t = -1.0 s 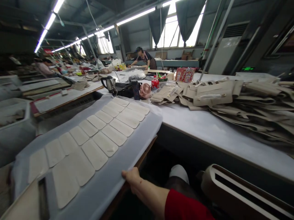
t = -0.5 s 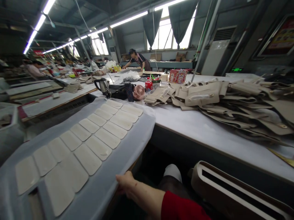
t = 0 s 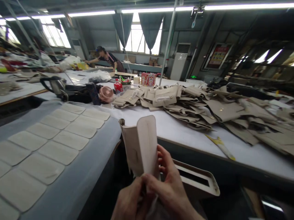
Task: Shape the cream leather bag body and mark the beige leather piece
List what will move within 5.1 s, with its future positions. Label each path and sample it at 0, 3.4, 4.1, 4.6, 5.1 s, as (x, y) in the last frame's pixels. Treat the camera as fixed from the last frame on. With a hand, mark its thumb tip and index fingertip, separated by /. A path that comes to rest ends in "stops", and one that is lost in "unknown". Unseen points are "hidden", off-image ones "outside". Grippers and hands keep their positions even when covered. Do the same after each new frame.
cream leather bag body: (195, 182) (185, 186) (183, 189) (184, 188) (184, 187)
cream rounded base panel: (148, 150) (190, 171) (191, 172) (191, 169) (189, 165)
right hand: (147, 176)/(155, 147) (178, 172)/(167, 165) (175, 170)/(165, 163) (174, 167)/(168, 161) (172, 165)/(168, 160)

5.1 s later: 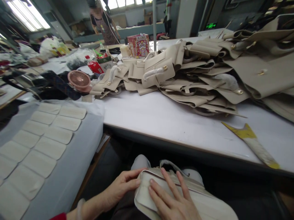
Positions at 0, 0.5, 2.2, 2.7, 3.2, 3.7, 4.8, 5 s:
cream leather bag body: (184, 193) (187, 200) (200, 208) (186, 200) (180, 197) (176, 201) (172, 200) (175, 200)
cream rounded base panel: (184, 202) (186, 208) (201, 218) (193, 214) (187, 210) (176, 207) (172, 204) (174, 204)
left hand: (141, 182)/(148, 169) (140, 180)/(147, 170) outside outside outside outside outside outside

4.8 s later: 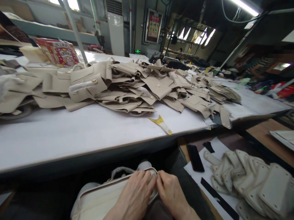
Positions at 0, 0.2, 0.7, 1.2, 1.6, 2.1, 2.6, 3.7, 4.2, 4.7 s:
cream leather bag body: (114, 197) (115, 194) (117, 190) (117, 191) (126, 194) (127, 196) (126, 197) (120, 192) (123, 185) (120, 189)
cream rounded base panel: (114, 200) (114, 198) (116, 194) (116, 195) (128, 198) (127, 200) (126, 200) (121, 195) (123, 189) (122, 192)
left hand: (148, 187)/(154, 182) (143, 192)/(155, 183) (142, 187)/(156, 180) (149, 184)/(155, 182) (152, 170)/(160, 166) (154, 173)/(157, 177) (152, 172)/(158, 175) (130, 180)/(136, 168) (136, 179)/(146, 169) (139, 185)/(145, 171)
right hand: (159, 175)/(157, 185) (157, 181)/(154, 184) (162, 180)/(157, 186) (161, 176)/(160, 190) (160, 173)/(155, 183) (158, 173)/(151, 178) (155, 174)/(149, 177) (155, 168)/(146, 167) unknown

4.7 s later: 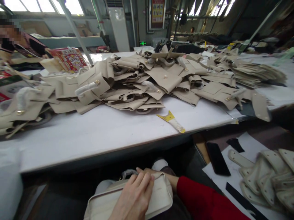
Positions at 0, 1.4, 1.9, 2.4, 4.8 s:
cream leather bag body: (129, 194) outside outside (119, 212) (129, 205)
cream rounded base panel: (129, 201) outside outside (119, 215) (128, 212)
right hand: (137, 168)/(141, 175) (91, 196)/(94, 198) (70, 211)/(76, 203) (115, 198)/(113, 183) unknown

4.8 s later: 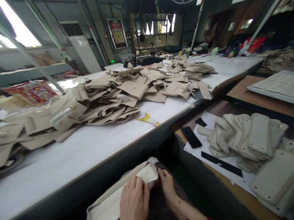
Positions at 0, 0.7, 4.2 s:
cream leather bag body: (123, 191) (118, 201) (103, 201)
cream rounded base panel: (123, 196) (118, 205) hidden
left hand: (144, 184)/(144, 190) (136, 195)/(137, 201) outside

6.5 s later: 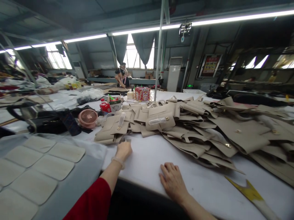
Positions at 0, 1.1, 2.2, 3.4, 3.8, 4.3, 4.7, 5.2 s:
small beige leather piece: (125, 140) (164, 161) (161, 164) stops
white marking pen: hidden (168, 171) (168, 168) (164, 175) (165, 175) (166, 174) stops
left hand: (133, 148)/(129, 148) (162, 172)/(163, 171) (156, 177)/(157, 157) stops
right hand: (162, 173)/(160, 170) (176, 173)/(174, 173) (168, 169)/(164, 163) (166, 178)/(159, 173) (167, 176)/(160, 172) (167, 176)/(161, 171) (168, 178)/(162, 172) (168, 176)/(163, 170)

